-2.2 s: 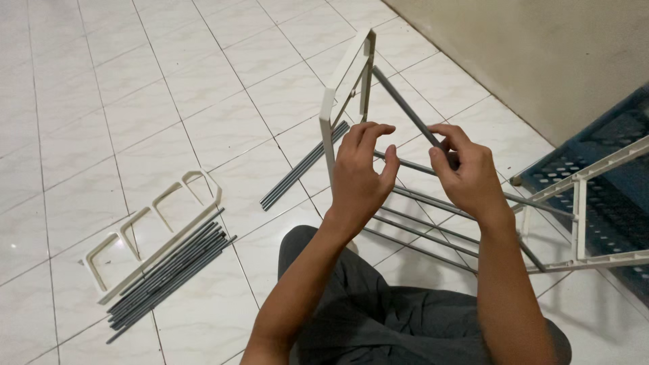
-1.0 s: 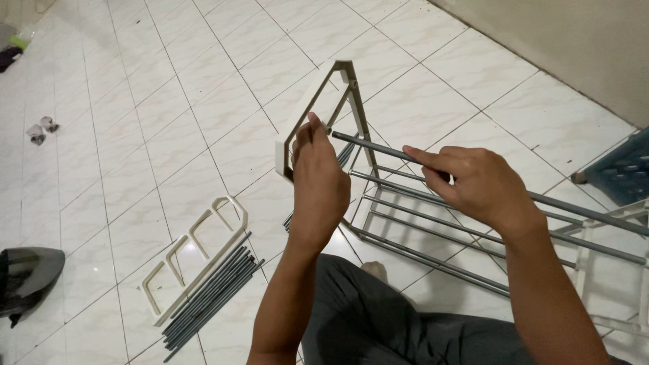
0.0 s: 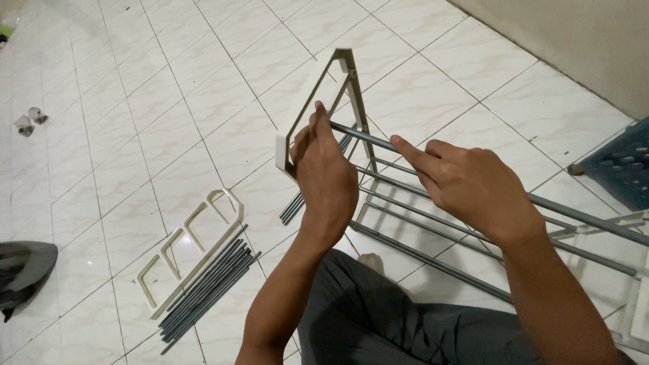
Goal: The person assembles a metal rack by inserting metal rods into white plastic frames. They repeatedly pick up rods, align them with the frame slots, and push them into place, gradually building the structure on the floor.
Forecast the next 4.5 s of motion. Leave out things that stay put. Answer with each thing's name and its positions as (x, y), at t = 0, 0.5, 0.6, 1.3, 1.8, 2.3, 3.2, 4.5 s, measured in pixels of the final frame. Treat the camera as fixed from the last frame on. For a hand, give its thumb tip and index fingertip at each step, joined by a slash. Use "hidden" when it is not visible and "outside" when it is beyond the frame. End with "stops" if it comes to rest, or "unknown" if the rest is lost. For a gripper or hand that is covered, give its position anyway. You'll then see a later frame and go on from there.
white plastic rack with metal rods: (467, 221) (466, 218) (466, 218) (430, 186) (414, 183) (411, 185) (401, 200) (426, 185)
gray metal rod: (492, 185) (501, 184) (496, 183) (431, 145) (408, 140) (411, 137) (398, 161) (431, 131)
left hand: (325, 157)/(316, 104) (354, 136)/(346, 110) (359, 137)/(342, 114) (616, 208)/(628, 188) (633, 201)/(627, 199) (623, 194)/(645, 189) outside outside/(619, 189)
right hand: (419, 172)/(389, 136) (413, 165)/(410, 141) (439, 176)/(437, 143) outside outside outside outside (601, 290)/(647, 249)

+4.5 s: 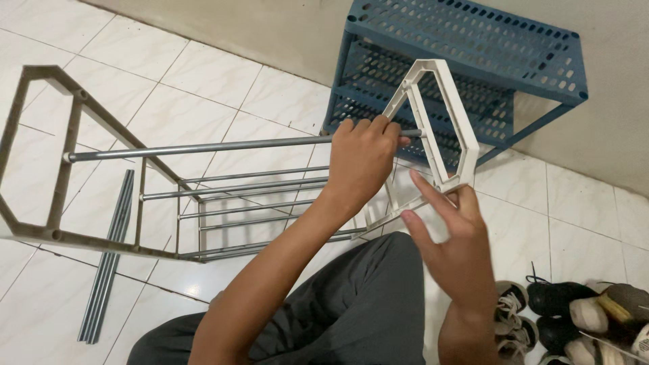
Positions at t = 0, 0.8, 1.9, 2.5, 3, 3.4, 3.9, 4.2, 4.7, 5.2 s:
white plastic rack with metal rods: (264, 189) (271, 180) (295, 162) (295, 162) (295, 162) (295, 162) (295, 162) (295, 162) (295, 162) (300, 161)
gray metal rod: (245, 144) (259, 131) (267, 119) stops
gray metal rod: hidden hidden hidden (109, 211) (109, 211) (116, 215) (47, 297) (46, 317) (214, 202) (269, 190)
left hand: (404, 136)/(389, 142) (398, 144)/(401, 121) (233, 246)/(226, 224) (84, 301)/(58, 290) (94, 299)/(82, 296) (95, 306)/(90, 309) outside outside (143, 256)/(127, 253) (165, 228)/(136, 221)
right hand: (410, 215)/(418, 177) (450, 175)/(504, 145) (255, 247)/(237, 227) (107, 273)/(63, 265) (118, 253)/(91, 259) (114, 259)/(104, 259) (22, 322)/(11, 321) (3, 344)/outside (185, 227)/(176, 215) (231, 206)/(222, 195)

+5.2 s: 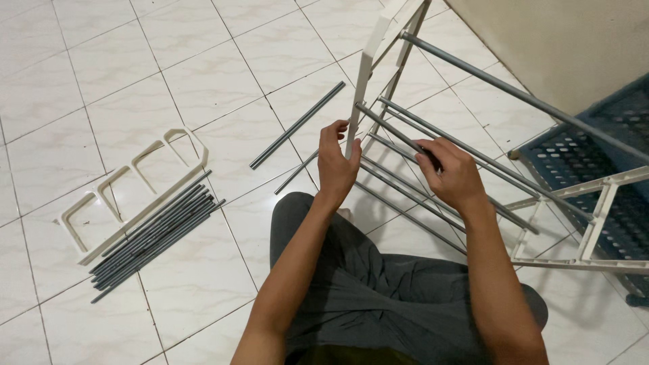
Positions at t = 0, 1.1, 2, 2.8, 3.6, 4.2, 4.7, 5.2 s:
white plastic rack with metal rods: (477, 167) (482, 168) (482, 168) (485, 164) (488, 164) (494, 143) (494, 143) (488, 135)
gray metal rod: (446, 167) (467, 187) (463, 194) (467, 191) (472, 189) (458, 172) (435, 158) (434, 163)
left hand: (358, 140)/(346, 122) (358, 137)/(352, 117) (358, 138)/(352, 112) (351, 135)/(352, 111) (359, 127)/(367, 120) (399, 153)/(403, 141) (508, 203)/(525, 198) (542, 223)/(561, 216)
right hand: (418, 156)/(417, 143) (422, 167)/(417, 159) (420, 172)/(415, 162) (414, 167)/(412, 158) (417, 165)/(416, 158) (445, 169)/(443, 155) (539, 220)/(544, 209) (572, 235)/(608, 232)

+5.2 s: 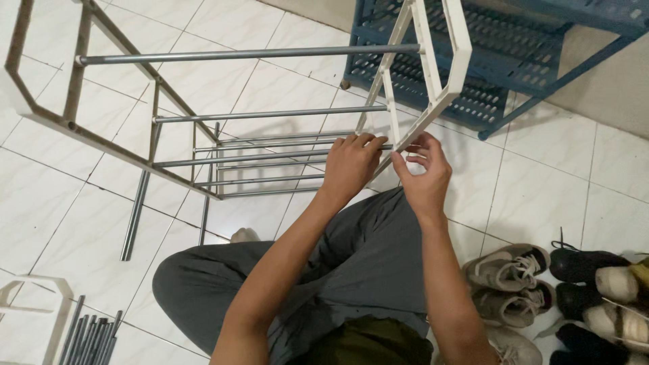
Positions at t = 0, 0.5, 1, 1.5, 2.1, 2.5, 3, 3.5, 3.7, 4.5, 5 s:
gray metal rod: (274, 156) (273, 157) (275, 164) (280, 175) (280, 174) (280, 175) (288, 171) stops
left hand: (377, 153)/(384, 139) (373, 155)/(384, 143) (374, 153)/(385, 141) (379, 156)/(387, 143) (380, 150)/(389, 138) (381, 152)/(389, 139) (386, 148)/(395, 141) (380, 142)/(389, 130) stops
right hand: (396, 152)/(415, 134) (395, 154)/(403, 137) (399, 152)/(406, 138) (402, 143)/(410, 133) (398, 147)/(405, 122) (395, 141)/(398, 135) (399, 134)/(402, 126) stops

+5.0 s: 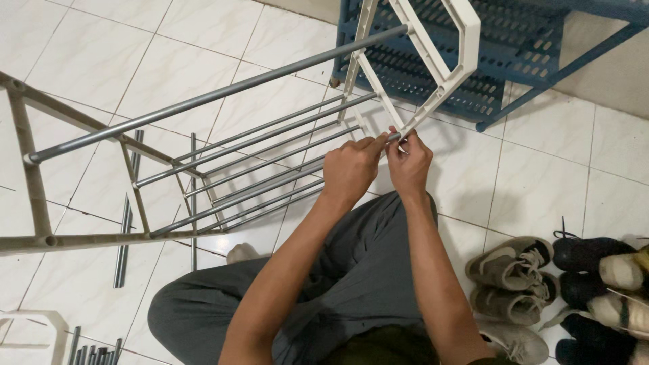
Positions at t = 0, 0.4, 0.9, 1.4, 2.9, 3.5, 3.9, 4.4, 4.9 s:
white plastic rack with metal rods: (261, 144) (262, 144) (262, 144) (260, 145) (257, 147) (256, 146) (262, 133) (278, 144) (278, 144)
gray metal rod: (277, 182) (277, 183) (277, 184) (277, 186) (274, 187) (273, 186) (274, 170) (290, 168) (290, 168)
left hand: (379, 149)/(385, 136) (379, 149)/(386, 136) (379, 149)/(386, 138) (376, 151)/(386, 140) (376, 151)/(382, 137) (377, 150)/(388, 134) (379, 145)/(386, 135) (329, 181)/(334, 166) (108, 299)/(98, 289)
right hand: (394, 137)/(395, 134) (394, 139)/(396, 131) (394, 138)/(396, 129) (392, 135)/(393, 130) (390, 140)/(392, 131) (387, 140)/(390, 135) (385, 139)/(388, 132) (368, 188)/(388, 177) (191, 288)/(182, 269)

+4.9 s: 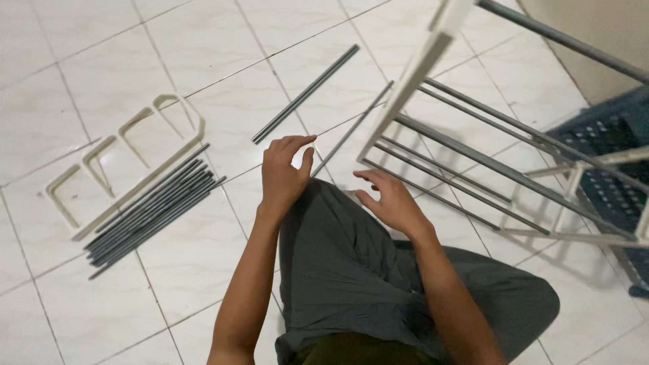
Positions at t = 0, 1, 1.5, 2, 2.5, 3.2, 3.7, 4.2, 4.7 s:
white plastic rack with metal rods: (517, 152) (517, 152) (517, 152) (517, 152) (510, 145) (502, 164) (492, 128) (491, 98) (473, 104)
gray metal rod: (351, 130) (347, 114) (304, 102) (285, 122) (446, 122) (391, 126) (390, 121) (468, 136) (543, 144)
left hand: (312, 151)/(314, 139) (292, 155)/(288, 148) (225, 139)/(222, 132) (213, 141)/(195, 126) (397, 122)/(387, 88) (373, 151)/(376, 135) (359, 146)/(356, 126) (381, 74)/(381, 40) (400, 115)/(408, 102)
right hand: (355, 192)/(355, 173) (300, 145)/(293, 142) (267, 115)/(258, 113) (269, 140)/(264, 125) (438, 152)/(440, 147) (356, 145)/(398, 124) (368, 136)/(383, 128) (449, 164)/(456, 149) (537, 172)/(556, 152)

